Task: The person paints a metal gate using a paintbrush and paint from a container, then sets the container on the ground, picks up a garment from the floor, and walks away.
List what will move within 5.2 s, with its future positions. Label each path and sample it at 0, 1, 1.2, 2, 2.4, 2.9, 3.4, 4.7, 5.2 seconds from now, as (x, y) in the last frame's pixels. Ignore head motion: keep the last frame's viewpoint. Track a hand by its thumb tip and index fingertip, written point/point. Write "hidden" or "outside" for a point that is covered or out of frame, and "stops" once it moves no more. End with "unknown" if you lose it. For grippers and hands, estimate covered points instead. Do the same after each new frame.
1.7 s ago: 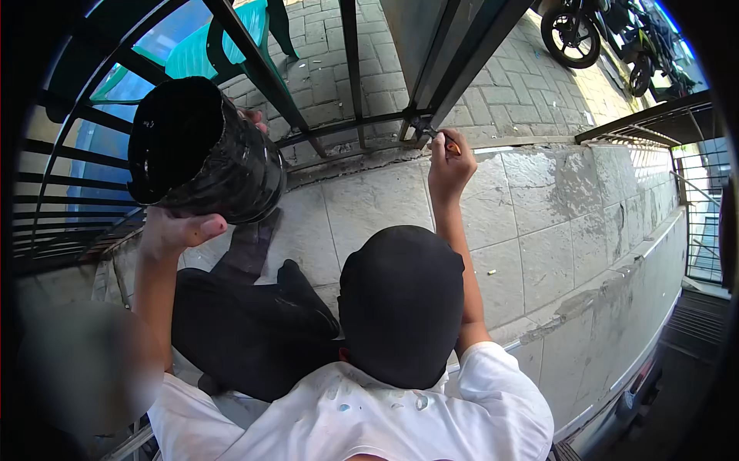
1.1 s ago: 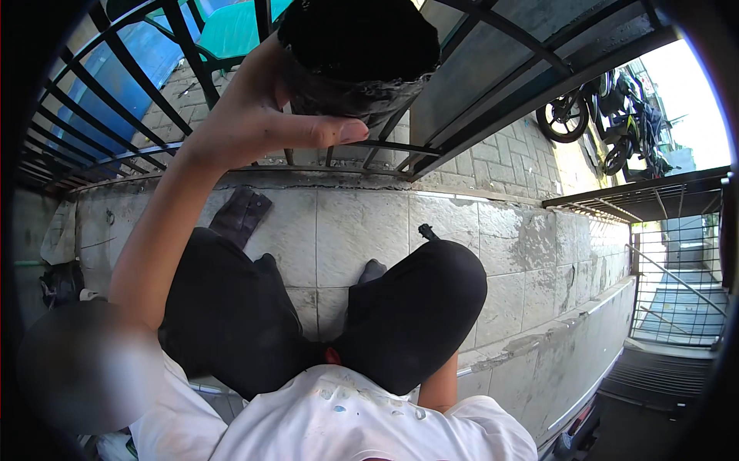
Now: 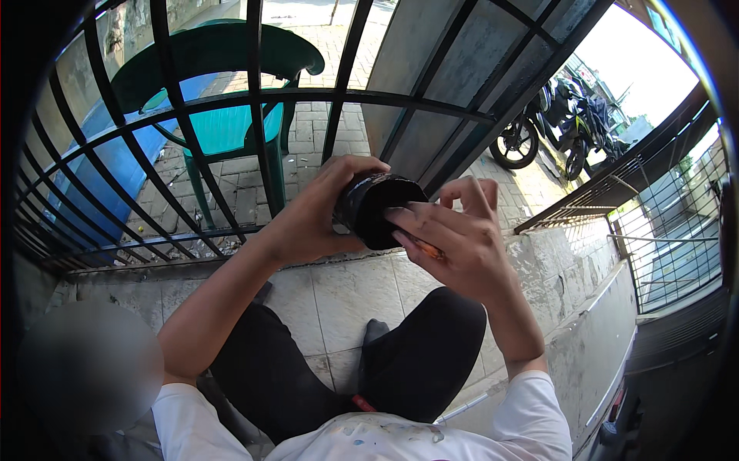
black paint container: (379, 210) (367, 216) (367, 212) (361, 210) (360, 208) (355, 202) (352, 200) (356, 191) (353, 188)
paintbrush with orange-tipped handle: (413, 239) (454, 179) (451, 144) (445, 150) (442, 148) (427, 180) (424, 170) (420, 184) (417, 179)
left hand: (368, 244)/(384, 166) (370, 266)/(375, 193) (372, 266)/(372, 189) (360, 283)/(366, 173) (358, 285)/(357, 167) (356, 272)/(353, 170) (353, 272)/(348, 170) (361, 261)/(347, 172) (359, 257)/(346, 170)
right hand: (410, 236)/(399, 218) (455, 193)/(451, 183) (436, 179)/(432, 171) (431, 188)/(430, 183) (432, 183)/(428, 178) (415, 215)/(411, 207) (418, 201)/(414, 195) (401, 225)/(402, 218) (398, 219)/(399, 214)

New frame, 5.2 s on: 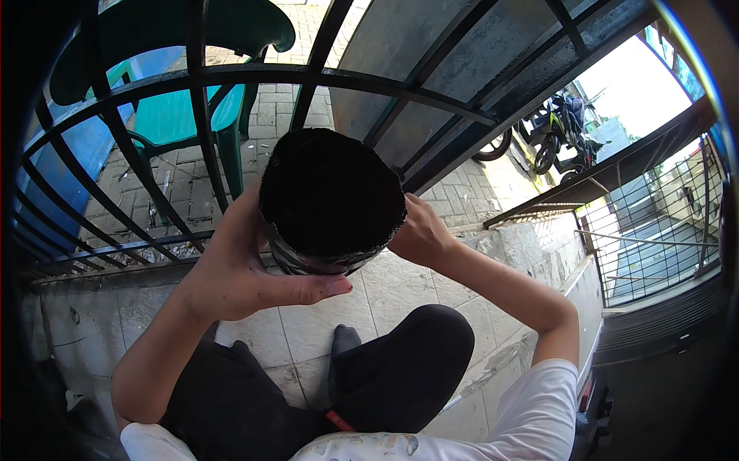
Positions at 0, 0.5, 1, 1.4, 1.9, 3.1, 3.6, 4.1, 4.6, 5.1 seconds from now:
black paint container: (331, 203) (329, 195) (336, 194) (323, 200) (311, 182) (356, 173) (361, 182) (373, 170) (371, 179) (379, 179)
left hand: (340, 298)/(320, 176) (341, 296)/(320, 153) (348, 301)/(329, 146) (334, 307)/(320, 179) (329, 288)/(311, 161) (362, 270)/(353, 156) (368, 277)/(360, 168) (380, 275)/(370, 160) (369, 262)/(357, 167) (370, 263)/(363, 169)
right hand: (375, 226)/(377, 220) (380, 231)/(381, 226) (379, 237)/(373, 230) (370, 232)/(367, 227) (390, 212)/(391, 209) (420, 205)/(425, 187) (422, 196)/(424, 182) (413, 203)/(411, 191) (431, 208)/(430, 197) (429, 218)/(427, 208)

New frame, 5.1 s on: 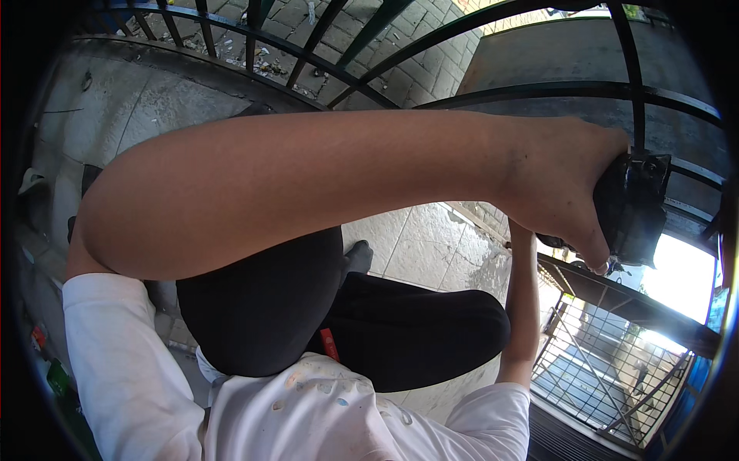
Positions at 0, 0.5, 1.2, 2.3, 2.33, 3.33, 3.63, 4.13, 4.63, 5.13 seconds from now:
black paint container: (626, 211) (616, 202) (616, 198) (618, 202) (618, 202) (616, 207) (589, 182) (548, 126) (498, 143) (449, 144)
paintbrush with orange-tipped handle: hidden hidden hidden hidden hidden hidden hidden (482, 224) (532, 247) (463, 223)
left hand: (590, 258)/(595, 177) (583, 254)/(593, 172) (581, 254)/(591, 172) (584, 255)/(595, 177) (584, 255)/(596, 177) (579, 260)/(588, 173) (552, 250)/(580, 168) (532, 183)/(540, 116) (471, 197)/(512, 125) (410, 181)/(475, 133)
right hand: (506, 211)/(510, 202) (509, 221)/(512, 212) (501, 219)/(505, 210) (486, 200)/(488, 192) (486, 200)/(487, 192) (477, 183)/(477, 175) (506, 199)/(508, 194) (491, 226)/(487, 225) (540, 255)/(538, 248) (466, 227)/(463, 222)

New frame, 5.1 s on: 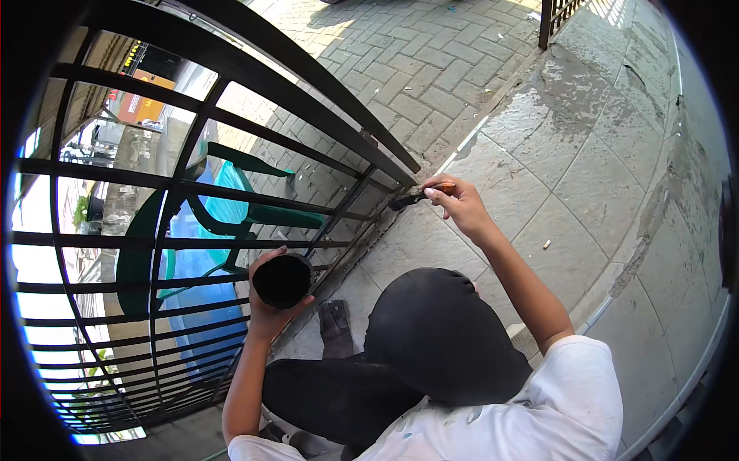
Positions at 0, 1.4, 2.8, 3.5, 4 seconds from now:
black paint container: (283, 280) (423, 278) (395, 210) (348, 206) (326, 234)
paintbrush with orange-tipped handle: (421, 195) (637, 117) (431, 162) (338, 69) (168, 29)
left hand: (314, 300)/(277, 254) (445, 321)/(397, 235) (409, 232)/(387, 182) (383, 232)/(344, 180) (368, 255)/(320, 201)
right hand: (427, 193)/(424, 191) (676, 110)/(653, 98) (449, 141)/(437, 153) (381, 52)/(365, 55) (180, 38)/(164, 17)

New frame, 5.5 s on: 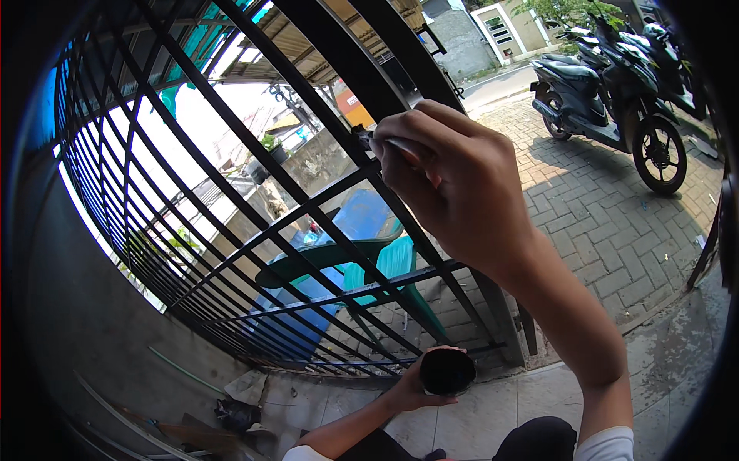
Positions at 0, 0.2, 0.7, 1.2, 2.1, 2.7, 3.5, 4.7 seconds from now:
black paint container: (447, 372) (444, 374) (441, 372) (438, 368) (436, 361) stops
paintbrush with orange-tipped handle: (390, 150) (397, 123) (380, 149) (402, 130) (405, 111) (380, 131) (345, 94) (352, 81)
left hand: (456, 401)/(457, 352) (455, 402)/(454, 353) (450, 402)/(448, 353) (450, 398)/(448, 348) (447, 391)/(444, 346) (449, 388)/(445, 343) (446, 383)/(440, 342) (445, 382)/(439, 341)
right hand: (395, 152)/(391, 145) (391, 130)/(391, 125) (373, 148)/(376, 139) (393, 137)/(401, 128) (406, 111)/(411, 117) (392, 128)/(392, 120) (352, 102)/(356, 92) (354, 100)/(348, 86)

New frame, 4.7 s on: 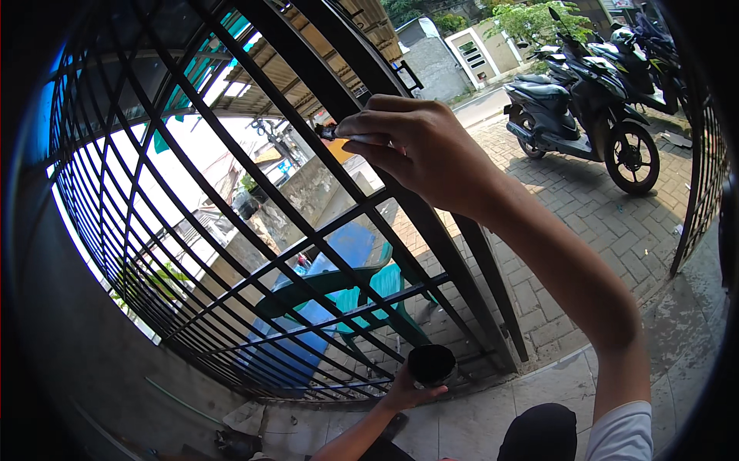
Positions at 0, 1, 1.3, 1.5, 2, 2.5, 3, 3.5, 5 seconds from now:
black paint container: (432, 366) (430, 366) (430, 364) (425, 364) (405, 366) (386, 411) (389, 409) (419, 402) (415, 400)
paintbrush with orange-tipped handle: (356, 136) (346, 129) (411, 184) (461, 291) (475, 343) outside (374, 450) (453, 407) (447, 385)
left hand: (444, 390)/(434, 353) (444, 388)/(433, 353) (442, 387)/(431, 352) (439, 387)/(427, 352) (438, 380)/(398, 340) (423, 422)/(350, 378) (420, 422)/(360, 386) (440, 417)/(402, 377) (431, 426)/(419, 390)
right hand: (357, 152)/(352, 140) (357, 140)/(356, 135) (420, 182)/(416, 179) (477, 277)/(469, 272) (510, 337)/(498, 322) outside (375, 456)/(360, 443) (459, 403)/(451, 399) (470, 375)/(465, 376)

